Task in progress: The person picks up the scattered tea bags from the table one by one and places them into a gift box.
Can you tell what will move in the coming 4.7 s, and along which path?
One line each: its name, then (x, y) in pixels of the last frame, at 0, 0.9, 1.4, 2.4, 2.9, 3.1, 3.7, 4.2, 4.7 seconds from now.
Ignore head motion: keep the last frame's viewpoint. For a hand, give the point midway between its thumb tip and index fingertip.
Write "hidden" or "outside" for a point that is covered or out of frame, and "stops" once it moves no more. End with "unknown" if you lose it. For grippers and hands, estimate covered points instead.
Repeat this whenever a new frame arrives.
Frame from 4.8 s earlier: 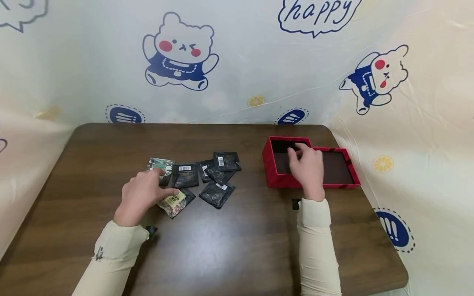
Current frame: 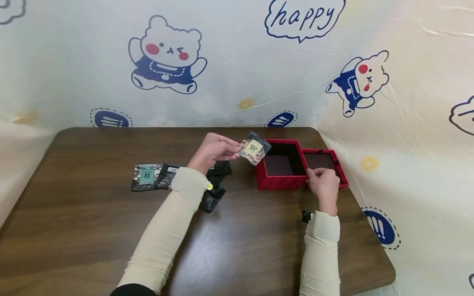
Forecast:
tea bag with yellow label: (254, 149) (273, 147) (282, 149) (274, 163) (274, 166) stops
left hand: (232, 146) (253, 145) (263, 144) (268, 153) (267, 154) (265, 151) (247, 146) (229, 143) (215, 144)

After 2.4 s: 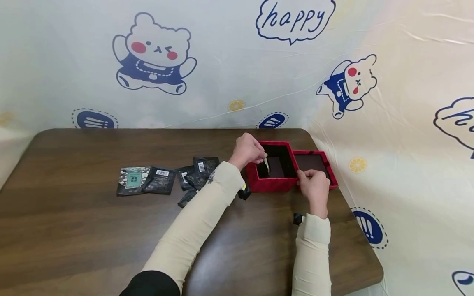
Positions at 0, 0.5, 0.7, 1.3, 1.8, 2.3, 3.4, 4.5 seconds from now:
black tea bag with barcode: (206, 165) (206, 165) (206, 165) (206, 165) (206, 165) (206, 165) (208, 167) (215, 154)
left hand: (259, 155) (258, 156) (257, 153) (238, 148) (220, 145) (205, 146) (187, 157) (193, 146)

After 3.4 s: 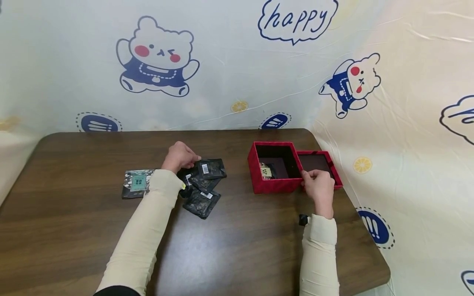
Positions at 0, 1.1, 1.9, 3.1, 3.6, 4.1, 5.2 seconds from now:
black tea bag with barcode: (212, 169) (220, 156) (248, 149) (273, 159) (270, 165) (269, 170) (269, 171)
left hand: (191, 159) (197, 148) (226, 140) (254, 148) (260, 154) (261, 157) (237, 155)

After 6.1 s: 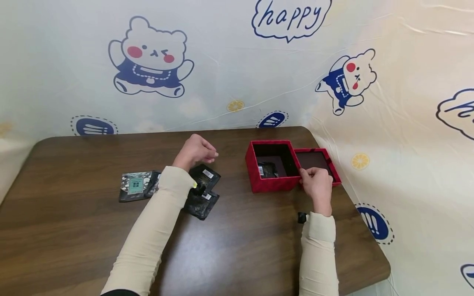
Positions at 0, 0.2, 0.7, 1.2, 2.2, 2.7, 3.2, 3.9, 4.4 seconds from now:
black tea bag with barcode: (207, 177) (207, 177) (207, 177) (206, 178) (207, 176) (215, 168) (223, 161) (243, 154) (258, 152)
left hand: (209, 155) (207, 156) (200, 159) (198, 163) (194, 161) (200, 153) (205, 147) (222, 142) (235, 142)

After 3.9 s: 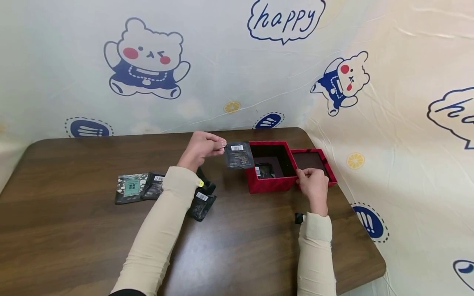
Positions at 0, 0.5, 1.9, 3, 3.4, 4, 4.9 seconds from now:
black tea bag with barcode: (239, 155) (255, 153) (264, 165) (264, 171) stops
left hand: (218, 143) (232, 143) (250, 153) (242, 157) (226, 157) (204, 160) (192, 167)

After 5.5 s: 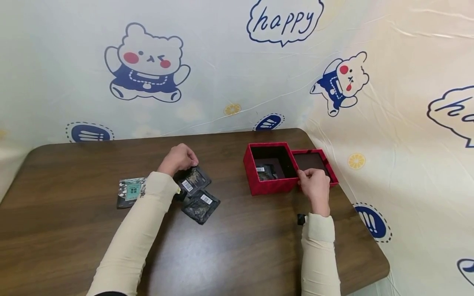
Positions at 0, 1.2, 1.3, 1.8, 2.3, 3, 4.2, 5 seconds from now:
black tea bag with barcode: (194, 181) (216, 157) (218, 157) (235, 153) (248, 153) (262, 154) (263, 170) (266, 172)
left hand: (189, 164) (199, 143) (200, 142) (213, 142) (226, 142) (241, 144) (250, 154) (224, 163)

